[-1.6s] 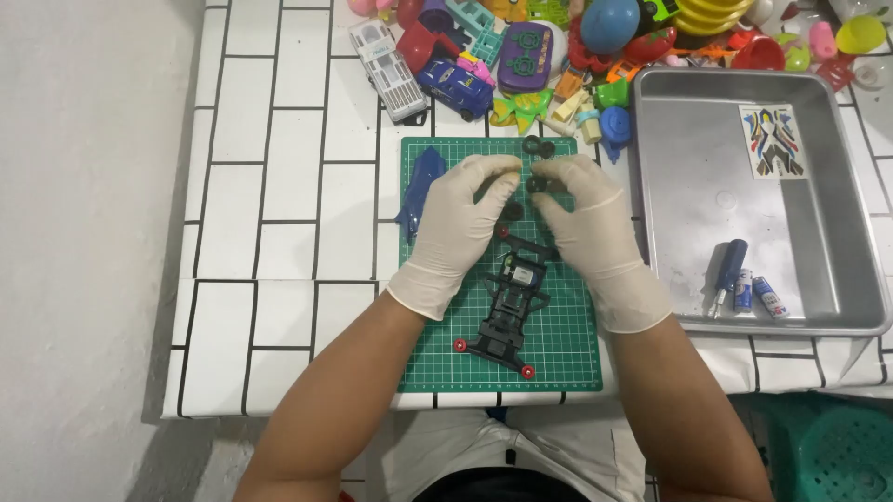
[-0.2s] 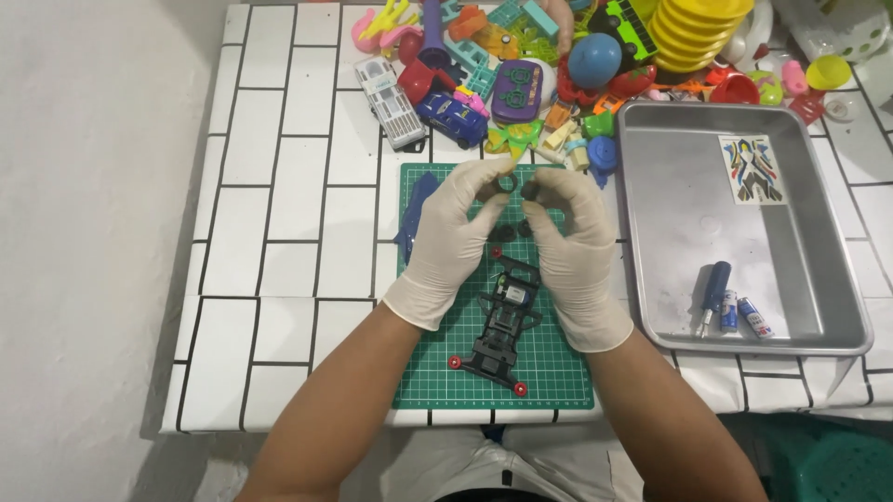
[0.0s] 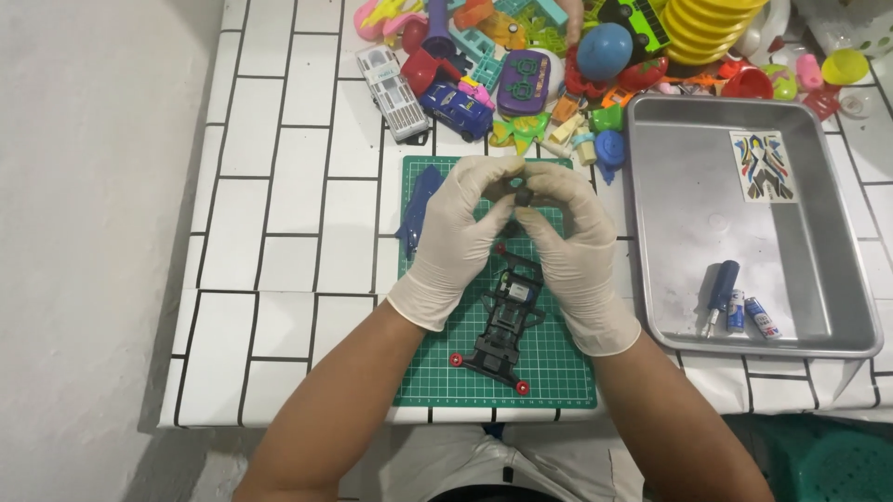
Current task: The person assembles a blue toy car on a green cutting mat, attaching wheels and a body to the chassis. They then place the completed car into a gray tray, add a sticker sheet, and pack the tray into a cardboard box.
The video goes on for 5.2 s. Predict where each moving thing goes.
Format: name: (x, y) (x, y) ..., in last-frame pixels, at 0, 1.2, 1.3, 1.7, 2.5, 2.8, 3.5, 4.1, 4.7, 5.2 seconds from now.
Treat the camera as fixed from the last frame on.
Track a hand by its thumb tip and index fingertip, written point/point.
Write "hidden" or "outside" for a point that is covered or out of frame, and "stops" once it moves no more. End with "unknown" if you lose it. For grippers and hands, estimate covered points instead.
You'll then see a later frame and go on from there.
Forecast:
black toy wheel: (523, 195) (534, 194) (538, 195) (533, 196) (542, 196) (556, 215) hidden hidden (551, 229) (551, 229)
black rubber tire: (513, 183) (531, 194) (535, 195) (532, 196) (542, 196) (556, 215) hidden hidden (551, 229) (551, 229)
left hand: (518, 191)/(518, 159) (530, 202)/(531, 170) (534, 202)/(536, 172) (531, 200)/(535, 175) (518, 190)/(525, 176) (499, 227)/(505, 215) (509, 223)/(517, 220) (513, 219)/(513, 219) (455, 273)/(460, 251) (430, 343)/(429, 323)
right hand: (514, 202)/(531, 179) (532, 203)/(547, 181) (532, 204)/(546, 186) (530, 206)/(544, 187) (541, 205)/(546, 179) (562, 223)/(553, 201) (537, 223)/(528, 206) (534, 218)/(529, 210) (555, 293)/(553, 286) (564, 328)/(562, 326)

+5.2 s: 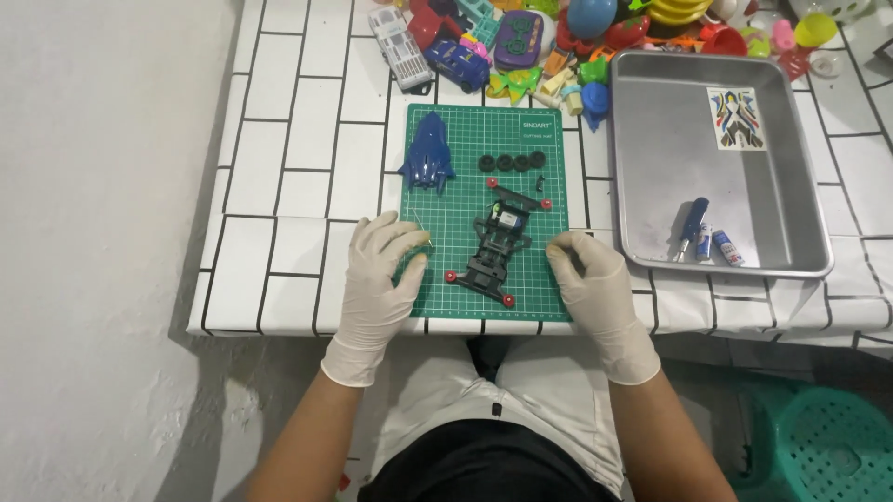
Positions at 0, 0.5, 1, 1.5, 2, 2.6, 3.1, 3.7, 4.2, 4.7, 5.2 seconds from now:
black toy wheel: (487, 165) (487, 165) (485, 162) (483, 148) (456, 108) (469, 115) (466, 113) (473, 112) (479, 124) (470, 113) (467, 118)
thin metal axle: hidden hidden hidden hidden (491, 114) (494, 135) (492, 139) (496, 137) (498, 139) (497, 131) (500, 131)
left hand: (428, 256)/(427, 239) (429, 253)/(430, 239) (479, 164)/(490, 147) (485, 157)/(490, 144) (471, 119)/(472, 92) (469, 121)/(491, 97) (468, 116)/(488, 92) (479, 123)/(492, 94) (494, 131)/(499, 106) (482, 123)/(488, 95) (478, 126)/(483, 101)
right hand: (548, 250)/(547, 248) (560, 240)/(552, 227) (521, 185)/(520, 184) (528, 184)/(531, 181) (514, 130)/(509, 103) (528, 147)/(510, 135) (523, 148)/(505, 138) (519, 144)/(507, 139) (516, 145)/(507, 145) (517, 148)/(516, 122) (524, 139)/(523, 137)

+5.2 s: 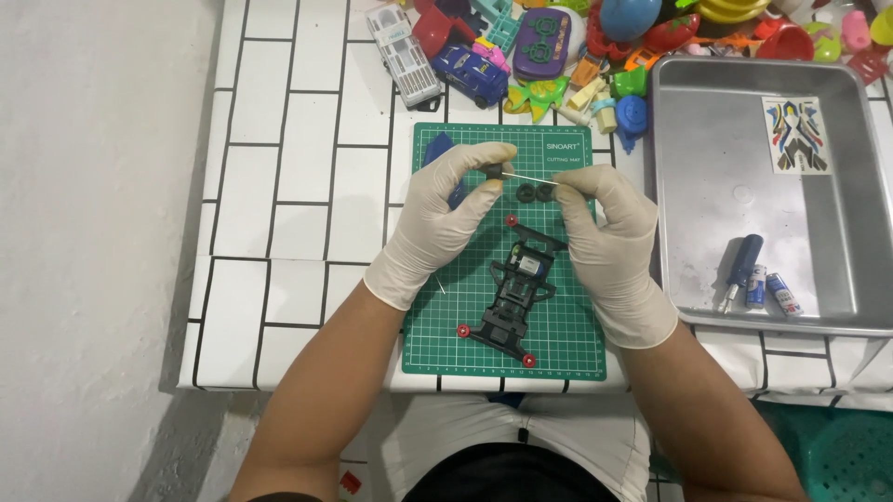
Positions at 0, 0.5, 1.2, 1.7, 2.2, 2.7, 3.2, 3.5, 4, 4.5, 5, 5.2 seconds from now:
black toy car chassis with red rollers: (520, 290) (520, 290) (520, 290) (521, 289) (521, 289) (519, 292) (518, 294) (519, 293) (519, 294) (520, 293) (519, 279) (522, 254)
black toy wheel: (493, 170) (491, 172) (603, 251) (601, 296) (600, 293) (591, 289) (584, 284) (578, 281) (576, 279) (576, 277) (579, 269) (585, 255)
thin metal axle: (530, 179) (536, 172) (562, 238) (576, 276) (572, 274) (561, 273) (557, 269) (550, 266) (548, 265) (547, 264) (545, 250) (549, 232)
left hand: (505, 179)/(511, 148) (511, 182)/(512, 155) (531, 227)/(528, 208) (522, 247)/(531, 217) (515, 241)/(531, 217) (521, 246)/(535, 222) (522, 244)/(532, 226) (522, 245)/(532, 225) (522, 246)/(533, 226) (522, 245)/(535, 225) (529, 235)/(546, 210) (536, 213)/(542, 151)
right hand: (557, 183)/(556, 181) (561, 178)/(561, 163) (596, 263)/(601, 234) (597, 305)/(596, 283) (594, 303)/(594, 280) (581, 299)/(586, 273) (579, 289)/(582, 269) (572, 286)/(575, 267) (570, 283)/(574, 265) (570, 284)/(572, 266) (571, 276)/(578, 257) (575, 261)/(585, 240)

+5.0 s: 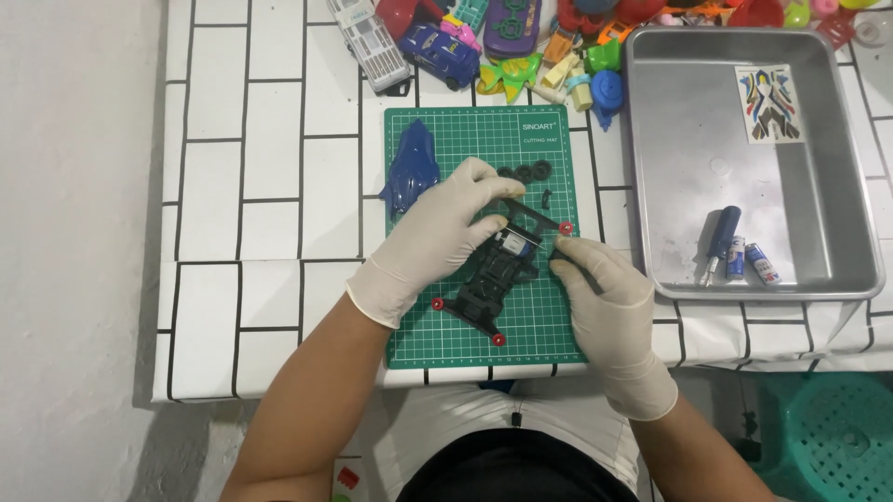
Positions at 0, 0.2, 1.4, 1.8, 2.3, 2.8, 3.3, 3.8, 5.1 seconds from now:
black toy car chassis with red rollers: (500, 268) (501, 244) (478, 190) (478, 189) (482, 194) (495, 193) (506, 200) (502, 197) (485, 212)
black toy wheel: (560, 254) (564, 240) (534, 166) (535, 166) (541, 171) (551, 166) (558, 161) (555, 155) hidden
thin metal axle: (525, 237) (527, 218) (496, 158) (499, 158) (502, 160) (511, 158) (517, 163) (515, 159) (515, 177)
left hand: (507, 222)/(523, 195) (512, 200)/(515, 135) (469, 146)/(468, 134) (470, 151)/(466, 141) (474, 154)/(471, 148) (483, 161)/(476, 135) (487, 169)/(484, 144) (482, 164)/(479, 144) (494, 176)/(489, 142)
right hand: (553, 262)/(558, 241) (555, 246)/(564, 224) (534, 167)/(536, 147) (534, 166)/(536, 146) (530, 176)/(540, 154) (541, 170)/(554, 146) (554, 164)/(562, 143) (552, 167)/(562, 135) (588, 144)/(566, 141)

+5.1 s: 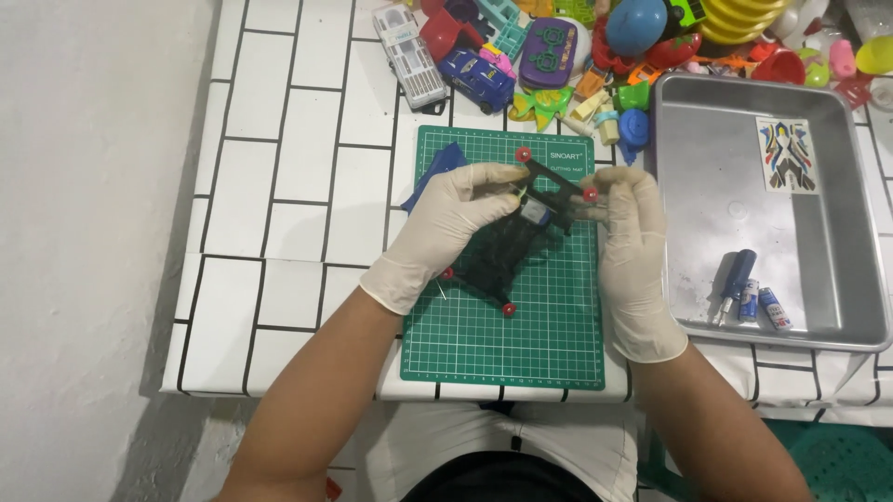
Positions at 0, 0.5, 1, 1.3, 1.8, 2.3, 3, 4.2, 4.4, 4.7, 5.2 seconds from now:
black toy car chassis with red rollers: (515, 234) (533, 205) (456, 163) (447, 159) (473, 171) (487, 177) (472, 170) (485, 174) (485, 174) (491, 178) (493, 179)
black toy wheel: hidden hidden (564, 197) (564, 197) (562, 184) (537, 206) (529, 205) (531, 212) (531, 212) (528, 215) (526, 218)
black rubber tire: hidden hidden (564, 197) (564, 197) (562, 184) (537, 206) (529, 205) (531, 212) (531, 212) (528, 215) (526, 218)
thin metal axle: (544, 204) (515, 198) (485, 192) (470, 194) (491, 214) (500, 219) (492, 206) (498, 220) stops
left hand: (525, 201)/(521, 167) (482, 175)/(493, 137) (444, 147)/(490, 123) (415, 144)/(475, 128) (457, 154)/(505, 151) (480, 154)/(525, 152) (463, 145)/(509, 144) (476, 150)/(528, 152) (481, 155)/(529, 157) (490, 166)/(524, 164) (495, 166)/(535, 170)
right hand: (619, 179)/(596, 174) (591, 188)/(594, 177) (479, 236)/(484, 212) (578, 210)/(567, 170) (567, 192)/(561, 162) (538, 222)/(541, 188) (530, 221)/(534, 192) (536, 218)/(528, 191) (536, 218)/(528, 194) (532, 220)/(526, 198) (529, 226)/(528, 206)

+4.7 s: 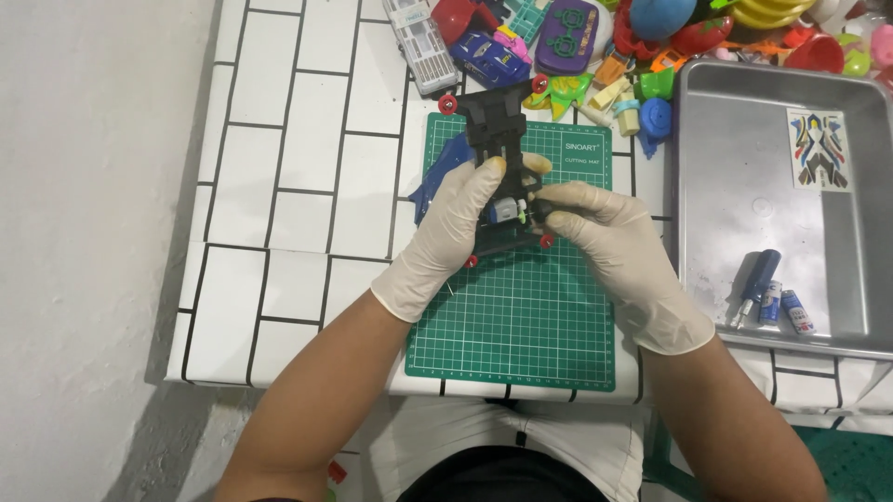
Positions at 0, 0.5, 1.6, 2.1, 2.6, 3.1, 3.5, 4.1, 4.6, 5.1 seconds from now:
left hand: (502, 158)/(537, 157) (507, 159)/(550, 164) (532, 163)/(548, 165) (534, 163)/(548, 165) (529, 163)/(547, 159) (532, 168)/(548, 160) (532, 169)/(549, 157) (536, 171)/(550, 162) (552, 178)/(551, 174) (537, 174)/(547, 171)
right hand: (544, 216)/(538, 192) (540, 221)/(540, 200) (597, 178)/(568, 186) (550, 214)/(562, 185) (554, 209)/(564, 186) (549, 211)/(558, 189) (549, 212)/(556, 193) (549, 215)/(554, 197) (551, 209)/(559, 188) (557, 202)/(558, 176)

